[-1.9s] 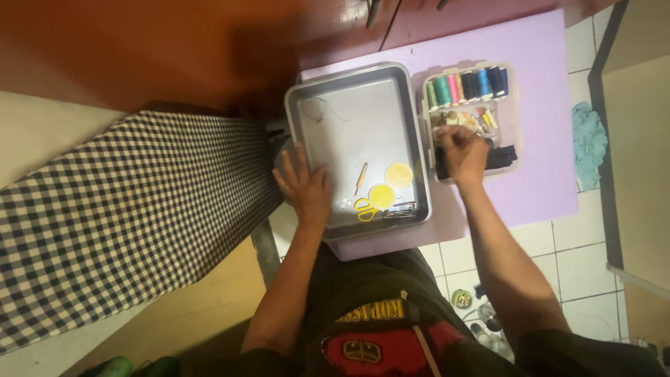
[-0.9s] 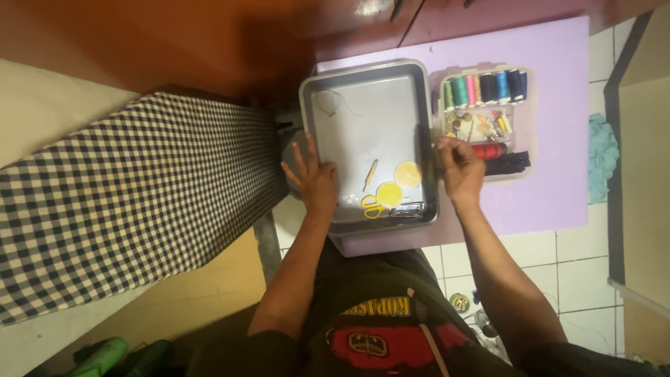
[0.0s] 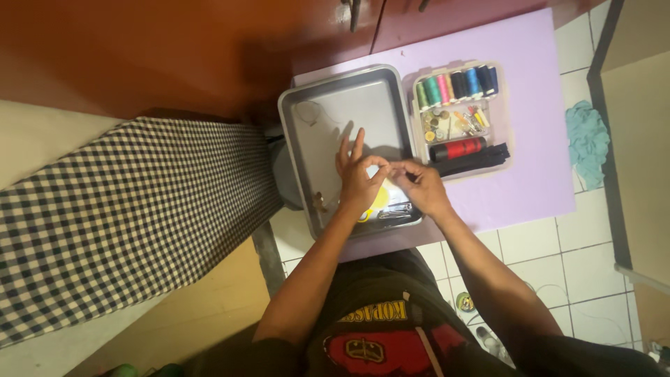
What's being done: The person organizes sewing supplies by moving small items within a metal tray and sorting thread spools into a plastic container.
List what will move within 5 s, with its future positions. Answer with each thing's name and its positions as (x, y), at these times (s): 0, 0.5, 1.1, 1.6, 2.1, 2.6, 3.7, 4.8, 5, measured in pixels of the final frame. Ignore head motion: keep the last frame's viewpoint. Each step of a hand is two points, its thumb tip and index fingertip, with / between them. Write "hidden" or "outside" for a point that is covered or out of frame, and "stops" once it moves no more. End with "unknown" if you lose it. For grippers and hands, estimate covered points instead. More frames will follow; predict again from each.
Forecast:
small white button: (344, 201) (344, 201) (344, 201) (346, 199) (386, 170) hidden hidden hidden hidden
small pale button: (389, 167) (444, 127) hidden hidden hidden hidden hidden hidden hidden
left hand: (390, 169)/(386, 167) (343, 178)/(342, 174) (342, 201)/(339, 199) (343, 201)/(338, 198) (341, 202)/(338, 203) (340, 200)/(336, 202) (378, 184)/(372, 176) (323, 198)/(321, 195) (322, 194)/(321, 194)
right hand: (393, 175)/(389, 167) (449, 129)/(444, 129) (422, 144)/(418, 141) (349, 200)/(348, 191) (393, 170)/(399, 166) (445, 132)/(446, 126) (406, 171)/(402, 169) (363, 192)/(361, 184) (342, 208)/(337, 199)

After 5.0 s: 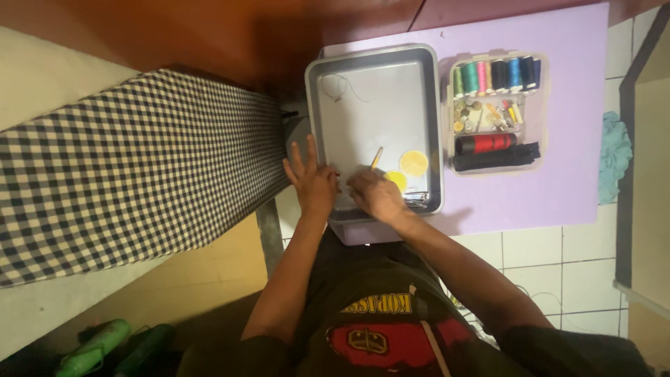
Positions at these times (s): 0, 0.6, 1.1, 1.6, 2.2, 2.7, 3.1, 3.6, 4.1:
small white button: (350, 191) (364, 170) hidden hidden hidden hidden hidden hidden hidden
small pale button: hidden hidden hidden hidden (399, 161) (458, 132) (474, 129) hidden hidden
left hand: (334, 177)/(333, 177) (356, 179)/(351, 177) (337, 188)/(333, 186) (341, 188)/(336, 192) (395, 168)/(394, 160) (373, 169)/(367, 156) (337, 184)/(334, 178) (331, 186)/(332, 185) (336, 184)/(332, 183)
right hand: (354, 193)/(349, 184) (368, 175)/(368, 168) (477, 123)/(476, 123) (489, 133)/(489, 127) (402, 173)/(401, 159) (461, 136)/(458, 132) (476, 131)/(477, 124) (444, 154)/(442, 147) (351, 194)/(344, 183)

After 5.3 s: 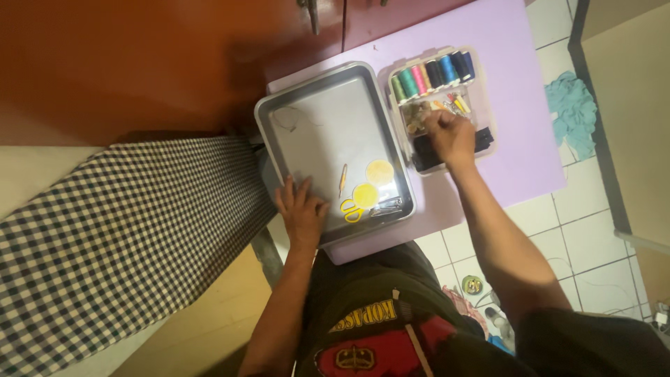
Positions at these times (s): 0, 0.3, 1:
left hand: (327, 206)/(319, 207) (326, 200)/(319, 200) (380, 171)/(377, 169)
right hand: (426, 114)/(419, 121) (419, 107)/(421, 110) (390, 171)/(386, 168)

